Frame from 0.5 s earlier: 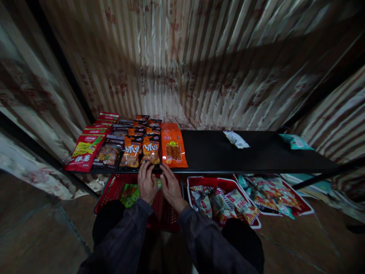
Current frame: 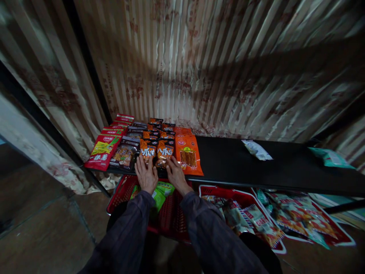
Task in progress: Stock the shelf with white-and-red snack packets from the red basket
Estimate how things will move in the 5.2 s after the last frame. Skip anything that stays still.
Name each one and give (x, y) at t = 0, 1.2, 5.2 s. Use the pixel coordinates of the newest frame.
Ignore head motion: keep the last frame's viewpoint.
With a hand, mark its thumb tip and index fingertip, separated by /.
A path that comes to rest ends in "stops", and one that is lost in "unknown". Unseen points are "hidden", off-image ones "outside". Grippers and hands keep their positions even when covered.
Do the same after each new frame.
left hand: (153, 168)/(151, 157) (121, 158)/(122, 149) (126, 157)/(126, 149)
right hand: (168, 166)/(166, 158) (121, 161)/(123, 155) (120, 152)/(120, 147)

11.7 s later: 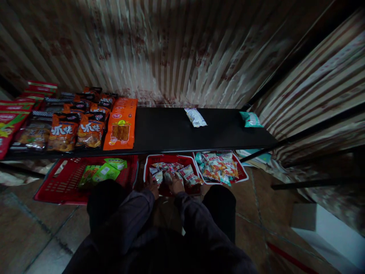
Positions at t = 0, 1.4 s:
left hand: (158, 191)/(156, 181) (146, 177)/(146, 168)

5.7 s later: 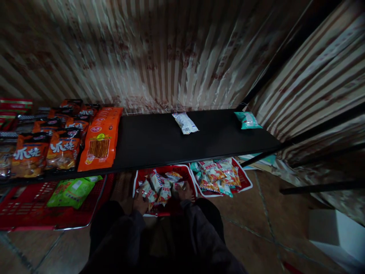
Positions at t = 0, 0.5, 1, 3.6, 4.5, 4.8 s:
white-and-red snack packet: hidden hidden hidden (159, 202) (156, 188) (155, 187)
left hand: (145, 198)/(145, 189) (153, 195)/(153, 186) (147, 197)/(151, 188) (157, 201)/(155, 194) (146, 182)/(148, 181) (148, 181)/(149, 180)

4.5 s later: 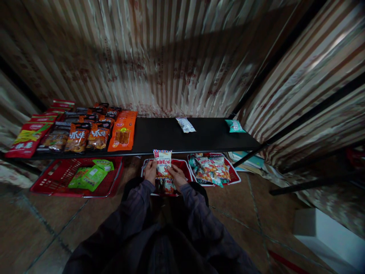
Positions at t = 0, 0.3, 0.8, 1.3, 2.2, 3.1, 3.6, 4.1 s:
white-and-red snack packet: (163, 165) (163, 164) (162, 163) (169, 156) (164, 155) (161, 149) (158, 146) (157, 146)
left hand: (157, 160)/(158, 162) (159, 159)/(159, 160) (158, 157)/(158, 159) (164, 164)/(162, 162) (159, 161)/(158, 161) (157, 155)/(156, 154) (154, 151)/(151, 150) (153, 151)/(152, 151)
right hand: (168, 168)/(166, 165) (168, 167)/(166, 165) (167, 170)/(167, 164) (173, 162)/(173, 159) (168, 165)/(171, 157) (164, 158)/(166, 150) (161, 155)/(163, 149) (160, 155)/(162, 150)

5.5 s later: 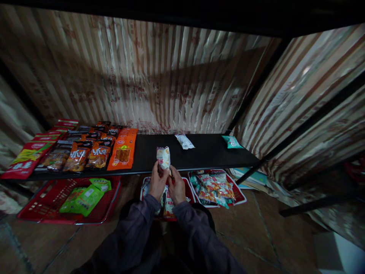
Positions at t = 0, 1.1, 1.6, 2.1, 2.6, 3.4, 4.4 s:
white-and-red snack packet: (164, 159) (164, 169) (162, 172) (161, 174) (162, 179) (162, 168) (158, 164)
left hand: (168, 169)/(161, 161) (156, 162)/(159, 161) (155, 160)/(155, 162) (156, 159)/(155, 160) (160, 164)/(160, 165) (161, 178)/(157, 171) (158, 172)/(153, 168)
right hand: (169, 177)/(168, 166) (168, 184)/(171, 183) (167, 188)/(170, 189) (179, 184)/(178, 180) (173, 163)/(172, 163) (176, 159)/(174, 161) (169, 177)/(171, 166)

